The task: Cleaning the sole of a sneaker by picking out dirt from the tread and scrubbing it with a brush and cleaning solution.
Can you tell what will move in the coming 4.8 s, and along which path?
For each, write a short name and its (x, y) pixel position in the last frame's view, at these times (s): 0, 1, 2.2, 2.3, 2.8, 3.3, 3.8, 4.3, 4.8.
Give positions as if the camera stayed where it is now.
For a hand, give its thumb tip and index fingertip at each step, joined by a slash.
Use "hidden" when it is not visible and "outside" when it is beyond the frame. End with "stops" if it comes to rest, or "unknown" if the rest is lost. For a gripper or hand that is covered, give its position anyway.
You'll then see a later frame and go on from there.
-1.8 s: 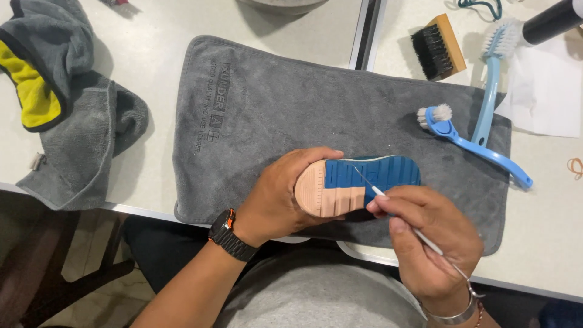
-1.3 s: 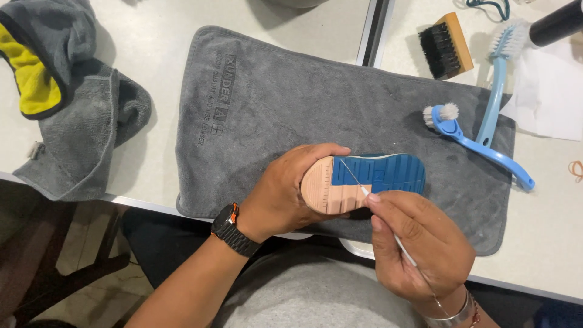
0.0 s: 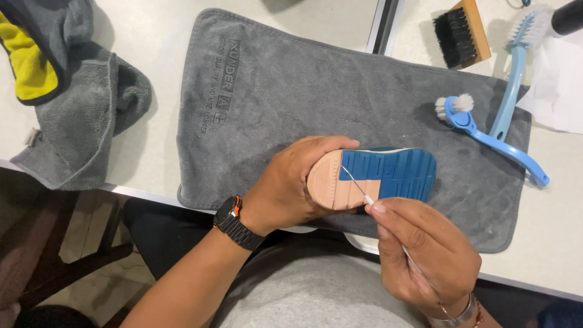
white-handled metal dental pick: (397, 242) (416, 229) (430, 230) (426, 228) (415, 245) (440, 229) (429, 237) (457, 233) (446, 224)
right hand: (382, 225)/(376, 209) (401, 208)/(393, 198) (419, 211)/(409, 200) (415, 211)/(405, 200) (402, 229)/(397, 214) (429, 211)/(419, 200) (418, 220)/(411, 207) (447, 214)/(435, 204) (437, 207)/(428, 195)

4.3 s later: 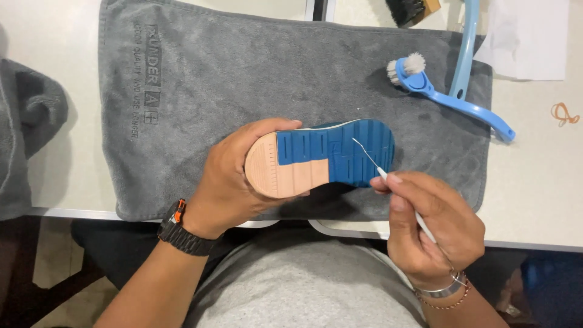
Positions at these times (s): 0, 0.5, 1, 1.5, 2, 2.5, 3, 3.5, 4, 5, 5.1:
white-handled metal dental pick: (411, 210) (400, 201) (396, 196) (392, 214) (395, 223) (408, 217) (424, 210) (441, 201) (446, 185) (461, 168) (455, 167)
right hand: (399, 191)/(388, 181) (388, 184)/(380, 172) (386, 181)/(376, 168) (382, 199)/(374, 186) (383, 209)/(375, 196) (396, 201)/(387, 190) (412, 194)/(401, 183) (429, 184)/(418, 176) (437, 163)/(428, 155) (448, 154)/(445, 151) (441, 151)/(439, 150)

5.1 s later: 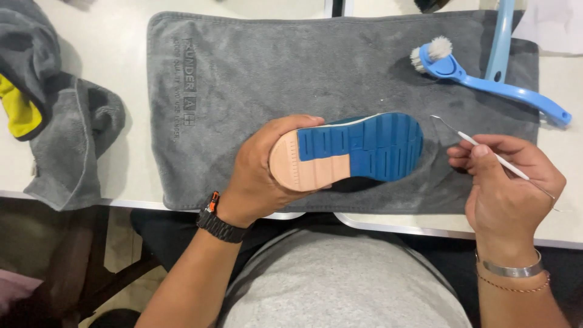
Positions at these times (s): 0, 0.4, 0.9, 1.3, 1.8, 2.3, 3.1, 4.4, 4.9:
blue and peach sneaker: (346, 151) (344, 156) (333, 164) (332, 165) (331, 164) (332, 164) (328, 163) (330, 161) (331, 159)
white-handled metal dental pick: (495, 156) (499, 158) (537, 173) (424, 225) (398, 220) (402, 208) (389, 206) (405, 181) (407, 176)
left hand: (334, 185)/(316, 123) (336, 193)/(312, 125) (336, 202)/(306, 139) (332, 195)/(307, 141) (331, 195)/(306, 139) (330, 190)/(307, 142) (329, 194)/(307, 144) (331, 191)/(306, 137) (331, 191)/(306, 135)
right hand: (478, 139)/(476, 139) (483, 141)/(481, 138) (511, 149)/(509, 143) (390, 207)/(384, 193) (360, 205)/(352, 193) (366, 194)/(359, 181) (349, 190)/(345, 178) (372, 177)/(361, 167) (372, 170)/(361, 165)

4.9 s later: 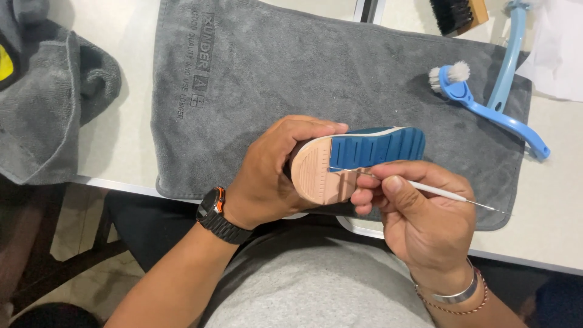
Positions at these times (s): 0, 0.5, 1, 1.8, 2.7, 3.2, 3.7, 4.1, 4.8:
blue and peach sneaker: (354, 162) (348, 164) (351, 151) (346, 142) (345, 133) (343, 127) (334, 125) stops
white-handled metal dental pick: (424, 187) (449, 165) (416, 178) (456, 150) (481, 158) (427, 187) (400, 173) (409, 166) (436, 159)
left hand: (348, 195)/(334, 134) (348, 197)/(333, 133) (346, 195)/(317, 121) (345, 185)/(309, 118) (345, 172)/(305, 109) (345, 165)/(305, 110) (345, 169)/(303, 108) (344, 166)/(304, 109) (348, 163)/(305, 110)
right hand: (389, 178)/(377, 171) (421, 149)/(406, 140) (403, 193)/(391, 149) (462, 147)/(425, 135) (439, 147)/(462, 152) (370, 175)/(395, 176) (340, 158)/(367, 164) (351, 149)/(374, 157) (380, 149)/(406, 154)

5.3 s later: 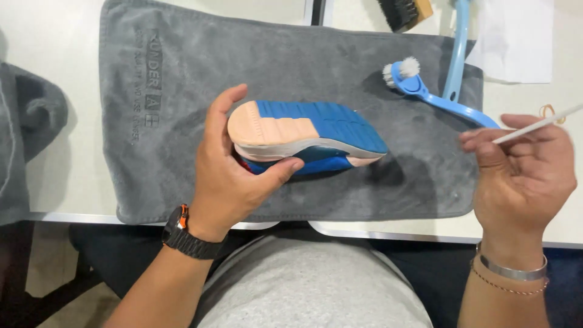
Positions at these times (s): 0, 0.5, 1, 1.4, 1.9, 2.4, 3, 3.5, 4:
blue and peach sneaker: (304, 137) (293, 134) (287, 161) (299, 191) (295, 192) (309, 159) (308, 171) (309, 194) (313, 213)
white-handled metal dental pick: (533, 127) (457, 163) (460, 146) (463, 150) stops
left hand: (300, 163)/(245, 90) (277, 158)/(219, 98) (334, 145)/(302, 89) (265, 236)/(258, 121) (259, 248)/(242, 178) (255, 153)/(245, 128) (270, 211)/(251, 135) (264, 230)/(245, 157) (278, 254)/(259, 177)
right hand: (480, 135)/(503, 124) (474, 166)/(470, 169) (446, 169)/(454, 156) (410, 176)/(410, 163) (358, 194)/(360, 135) (355, 198)/(372, 127) (370, 186)/(377, 132) (369, 197)/(373, 151) (364, 205)/(370, 156)

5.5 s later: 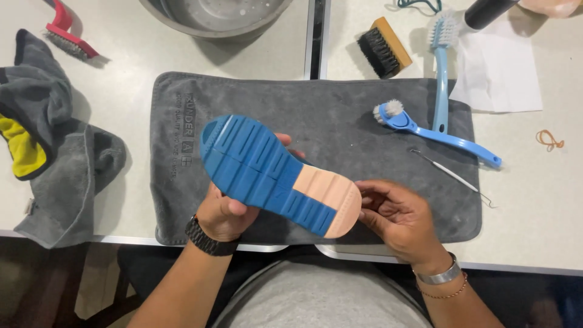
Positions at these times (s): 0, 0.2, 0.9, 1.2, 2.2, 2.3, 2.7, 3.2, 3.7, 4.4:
blue and peach sneaker: (276, 177) (252, 169) (241, 150) (239, 148) (236, 151) (236, 151) (237, 149) (237, 148) (239, 147) (235, 150)
blue double-headed scrub brush: (435, 136) (435, 136) (435, 136) (433, 137) (322, 221) (313, 217) (317, 198) (335, 208) (315, 220) (336, 223)
left hand: (247, 203)/(264, 126) (198, 179)/(251, 123) (190, 147)/(242, 116) (188, 150)/(239, 116) (178, 161)/(253, 136) (178, 162)/(253, 134) (180, 162)/(243, 118) (180, 161)/(238, 116) (182, 161)/(248, 126) (177, 161)/(237, 118)
right hand: (355, 215)/(359, 184) (355, 215)/(354, 190) (366, 208)/(366, 188) (455, 151)/(456, 139) (356, 247)/(341, 225) (350, 240)/(331, 221) (351, 226)/(334, 208) (363, 236)/(342, 217) (350, 244)/(329, 225) (367, 247)/(349, 226)

